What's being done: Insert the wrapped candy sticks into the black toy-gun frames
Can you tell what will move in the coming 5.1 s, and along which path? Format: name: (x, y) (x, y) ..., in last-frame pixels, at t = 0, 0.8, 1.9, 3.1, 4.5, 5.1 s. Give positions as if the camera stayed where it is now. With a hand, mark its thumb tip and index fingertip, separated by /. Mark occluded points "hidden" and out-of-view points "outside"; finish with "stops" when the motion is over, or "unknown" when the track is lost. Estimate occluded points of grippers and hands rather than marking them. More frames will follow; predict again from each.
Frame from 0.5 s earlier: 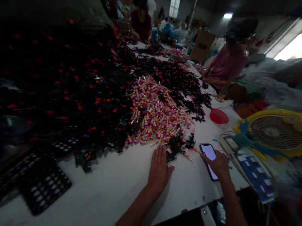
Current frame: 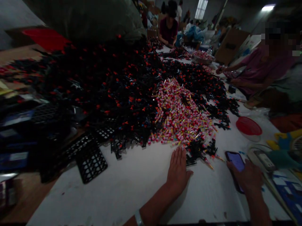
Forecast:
black toy-gun frame: hidden hidden (146, 165) (152, 169) (152, 172) (161, 167)
black toy-gun frame: hidden hidden (120, 166) (129, 164) stops
pink wrapped candy stick: hidden hidden (173, 160) (167, 176) (171, 177) (176, 181)
left hand: (189, 171)/(185, 150) (151, 144)/(145, 131) (142, 172)/(142, 161) (159, 169)/(160, 167) (162, 173)/(161, 173) (170, 171)/(169, 172)
right hand: (227, 160)/(241, 157) (197, 142)/(197, 130) (173, 163)/(171, 160) (165, 178)/(163, 177) (170, 181)/(165, 175) (173, 178)/(172, 172)

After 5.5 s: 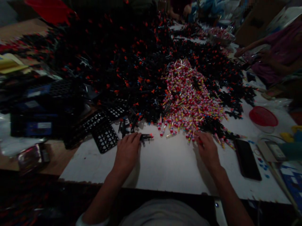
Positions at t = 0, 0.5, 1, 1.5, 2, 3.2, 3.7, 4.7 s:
black toy-gun frame: (143, 137) (150, 140) (158, 142) (159, 144) (159, 145) hidden hidden hidden
black toy-gun frame: hidden hidden hidden hidden hidden hidden (157, 130) (169, 143)
pink wrapped candy stick: (198, 140) (179, 143) (175, 152) (177, 154) (173, 155) hidden hidden hidden
pink wrapped candy stick: hidden hidden hidden hidden hidden (161, 129) (169, 135) (181, 146)
left hand: (140, 143)/(143, 135) (153, 148)/(151, 142) (163, 144)/(163, 143) (166, 147)/(164, 146) (165, 147)/(163, 145) (149, 137)/(150, 135) (147, 136)/(147, 131) (156, 127)/(156, 127)
right hand: (198, 138)/(195, 132) (176, 142)/(177, 141) (171, 156)/(172, 150) (173, 156)/(173, 153) (169, 158)/(169, 154) (156, 128)/(157, 127) (159, 134)/(162, 138) (171, 149)/(175, 154)

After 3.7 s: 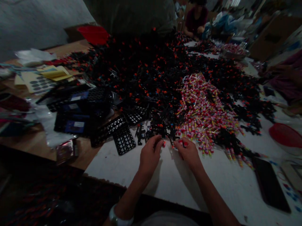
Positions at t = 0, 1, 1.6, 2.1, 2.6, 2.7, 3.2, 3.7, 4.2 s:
black toy-gun frame: (172, 137) (183, 151) (179, 149) (183, 145) (182, 158) (184, 163) (177, 156) (176, 155) (196, 150)
pink wrapped candy stick: (183, 143) (195, 156) (193, 156) (197, 154) (203, 168) (198, 164) (196, 170) (193, 170) (209, 167)
left hand: (163, 142)/(162, 138) (172, 135)/(172, 134) (173, 136)/(173, 136) (170, 136)/(172, 134) (179, 149)/(185, 166) (186, 158)/(187, 169) (185, 157)/(182, 154) (184, 156)/(180, 154) (184, 156)/(182, 152)
right hand: (174, 141)/(175, 146) (185, 158)/(189, 163) (182, 152)/(184, 161) (187, 148)/(186, 157) (195, 159)/(191, 154) (194, 158)/(189, 152) (191, 170)/(187, 161) (189, 169)/(184, 161) (205, 163)/(203, 156)

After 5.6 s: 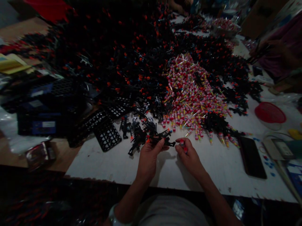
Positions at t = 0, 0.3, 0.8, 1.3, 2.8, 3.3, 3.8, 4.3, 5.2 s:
black toy-gun frame: (161, 138) (162, 139) (162, 139) (183, 135) hidden hidden hidden hidden hidden
black toy-gun frame: hidden hidden hidden (161, 136) (161, 140) (161, 140) (161, 140) (167, 140) hidden
pink wrapped candy stick: (183, 146) (182, 148) (181, 150) (196, 147) hidden hidden hidden hidden hidden
left hand: (164, 141)/(164, 140) (165, 141)/(165, 142) (165, 141)/(164, 142) (165, 141)/(164, 140) (170, 141)/(165, 139) (169, 140)/(165, 139) (170, 140)/(166, 140) (172, 141)/(170, 138) (150, 140)/(152, 140)
right hand: (176, 146)/(176, 145) (179, 148)/(175, 144) (178, 151)/(173, 148) (190, 146)/(190, 140) (180, 147)/(176, 141) (179, 146)/(175, 141) (178, 146)/(174, 142) (182, 148)/(185, 139) (159, 138)/(161, 139)

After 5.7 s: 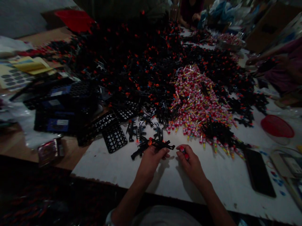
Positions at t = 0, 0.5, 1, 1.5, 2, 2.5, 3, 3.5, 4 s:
black toy-gun frame: (160, 145) (166, 145) (165, 145) (165, 146) (168, 145) (188, 148) (210, 152) stops
black toy-gun frame: hidden hidden hidden hidden (152, 144) (157, 145) (158, 144) (163, 143) (160, 146)
pink wrapped candy stick: (184, 153) (182, 154) (184, 154) (183, 155) (183, 160) hidden hidden hidden hidden
pink wrapped candy stick: hidden hidden hidden hidden hidden hidden (169, 150) (183, 148) (182, 154)
left hand: (168, 148)/(169, 150) (174, 150)/(174, 148) (175, 149)/(173, 151) (174, 149)/(172, 150) (175, 150)/(174, 149) (151, 146)/(153, 138) (158, 144)/(158, 138) (166, 146)/(166, 143) (166, 144)/(166, 142)
right hand: (178, 152)/(177, 150) (177, 154)/(176, 155) (181, 154)/(177, 151) (179, 154)/(175, 153) (179, 157)/(175, 157) (190, 134)/(191, 131) (168, 151)/(168, 151) (177, 147)/(174, 148) (177, 154)/(175, 148)

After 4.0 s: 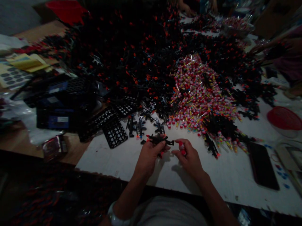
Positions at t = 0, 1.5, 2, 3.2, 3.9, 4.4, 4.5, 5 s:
black toy-gun frame: (143, 143) (143, 143) (153, 151) (147, 147) stops
black toy-gun frame: (159, 126) (159, 126) (159, 126) (158, 136) (163, 144) stops
pink wrapped candy stick: hidden hidden hidden (186, 143) (183, 152) (184, 152) (184, 152) (180, 155)

